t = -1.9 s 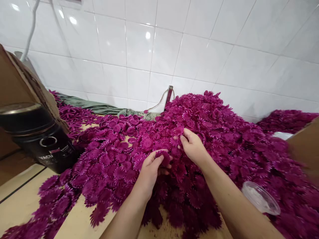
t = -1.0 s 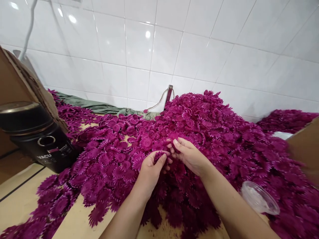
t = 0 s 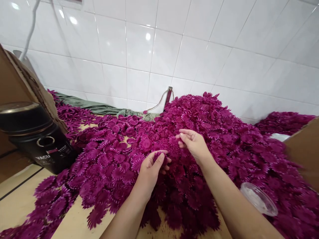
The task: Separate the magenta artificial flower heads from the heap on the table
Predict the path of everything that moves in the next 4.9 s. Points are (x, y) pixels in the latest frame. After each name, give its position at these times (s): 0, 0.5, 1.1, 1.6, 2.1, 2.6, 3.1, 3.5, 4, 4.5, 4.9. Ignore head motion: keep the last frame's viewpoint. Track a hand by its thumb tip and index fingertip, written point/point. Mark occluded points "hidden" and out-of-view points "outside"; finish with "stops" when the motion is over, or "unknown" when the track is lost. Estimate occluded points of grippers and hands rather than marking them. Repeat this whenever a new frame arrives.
left hand: (167, 154)/(166, 153) (167, 152)/(163, 168) (165, 150)/(164, 167) (169, 155)/(165, 152) (162, 156)/(160, 153) (163, 151)/(158, 160) (164, 152)/(160, 156) (159, 154)/(161, 146) (163, 152)/(163, 151) (158, 148)/(164, 156) (164, 150)/(161, 163)
right hand: (177, 135)/(178, 131) (156, 165)/(155, 161) (172, 141)/(177, 135) (171, 145)/(175, 154) (162, 153)/(166, 159) (160, 157)/(160, 156) (173, 138)/(175, 139) (171, 137)/(181, 146) (171, 134)/(174, 130) (162, 144)/(165, 148) (161, 147)/(161, 142)

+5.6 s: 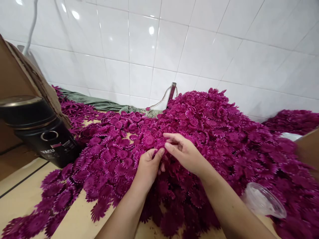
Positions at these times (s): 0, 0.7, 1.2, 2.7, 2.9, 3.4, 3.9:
stack of magenta flower heads: (159, 154) (166, 150) (178, 150) hidden hidden hidden hidden
magenta flower head: hidden hidden (190, 143) (196, 150) (198, 153) (193, 148) (199, 154)
left hand: (166, 146)/(164, 159) (170, 152)/(168, 159) (187, 153)/(183, 143) (185, 140)/(178, 131) (201, 152)/(201, 148) (184, 137)/(186, 143) (194, 150)/(195, 147)
right hand: (165, 146)/(161, 138) (167, 150)/(166, 147) (196, 141)/(204, 154) (201, 147)/(201, 163) (199, 150)/(194, 156) (199, 152)/(198, 163) (204, 152)/(204, 165)

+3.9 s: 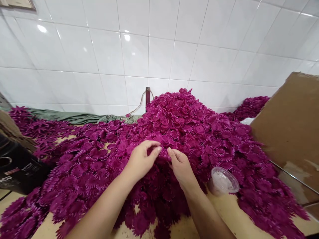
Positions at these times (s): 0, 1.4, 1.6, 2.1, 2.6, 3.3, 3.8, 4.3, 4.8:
magenta flower head: (164, 151) (169, 148) (166, 153) (168, 148) (167, 157) (167, 153) (155, 150) (168, 148) (167, 151)
left hand: (159, 148)/(161, 145) (175, 149)/(170, 157) (173, 153)/(171, 155) (174, 150)/(166, 162) (172, 156)/(169, 163) (172, 150)/(164, 163) (163, 150)/(163, 146) (170, 148)/(169, 148) (174, 149)/(167, 155)
right hand: (167, 149)/(170, 160) (171, 152)/(169, 154) (176, 148)/(175, 151) (169, 153)/(169, 154) (182, 147)/(186, 149) (172, 151)/(166, 152) (179, 146)/(181, 161) (178, 149)/(176, 158) (171, 155)/(170, 149)

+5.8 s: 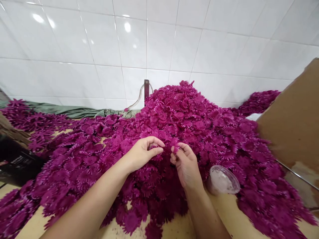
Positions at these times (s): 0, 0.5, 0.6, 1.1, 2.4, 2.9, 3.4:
magenta flower head: (156, 147) (164, 148) (166, 148) (150, 136) hidden hidden hidden
left hand: (164, 150)/(163, 148) (168, 142)/(169, 150) (170, 149)/(170, 150) (157, 135)/(156, 134) (106, 120)/(98, 124) (93, 112)/(93, 123) (142, 145)/(152, 140)
right hand: (175, 147)/(178, 146) (163, 151)/(164, 145) (165, 150)/(164, 146) (175, 146)/(176, 141) (179, 145)/(181, 143) (179, 143)/(180, 136) (133, 139)/(133, 132)

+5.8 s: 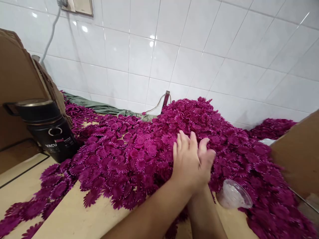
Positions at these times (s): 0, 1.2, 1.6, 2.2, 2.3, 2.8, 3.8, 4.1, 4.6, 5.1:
bunch of magenta flower heads: hidden hidden hidden (179, 155) (180, 154) (169, 153) (160, 154) (156, 153) (162, 153) (144, 155)

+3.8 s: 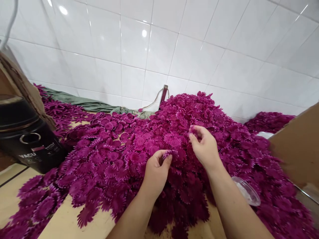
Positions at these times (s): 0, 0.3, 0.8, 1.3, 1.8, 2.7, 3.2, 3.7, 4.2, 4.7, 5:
bunch of magenta flower heads: (165, 157) (160, 156) (167, 155) (149, 160) (133, 173) (166, 156) (164, 143) (187, 164) (189, 183) (190, 176) (184, 191)
magenta flower head: hidden hidden hidden hidden (169, 142) (183, 141) (184, 139) hidden hidden hidden hidden
left hand: (174, 155)/(172, 155) (168, 151)/(164, 160) (173, 157)/(169, 163) (151, 153)/(151, 168) (134, 180)/(136, 177) (178, 156)/(168, 144) (174, 140)/(163, 133) (196, 155)/(184, 165) (197, 179)/(186, 187) (198, 177)/(191, 186) (188, 187)/(185, 193)
right hand: (188, 133)/(188, 128) (166, 151)/(164, 142) (180, 137)/(175, 135) (152, 164)/(152, 160) (166, 144)/(174, 144) (186, 141)/(192, 150) (189, 135)/(186, 139) (186, 166)/(181, 155) (202, 149)/(195, 145) (188, 168)/(191, 175) (195, 150)/(200, 152)

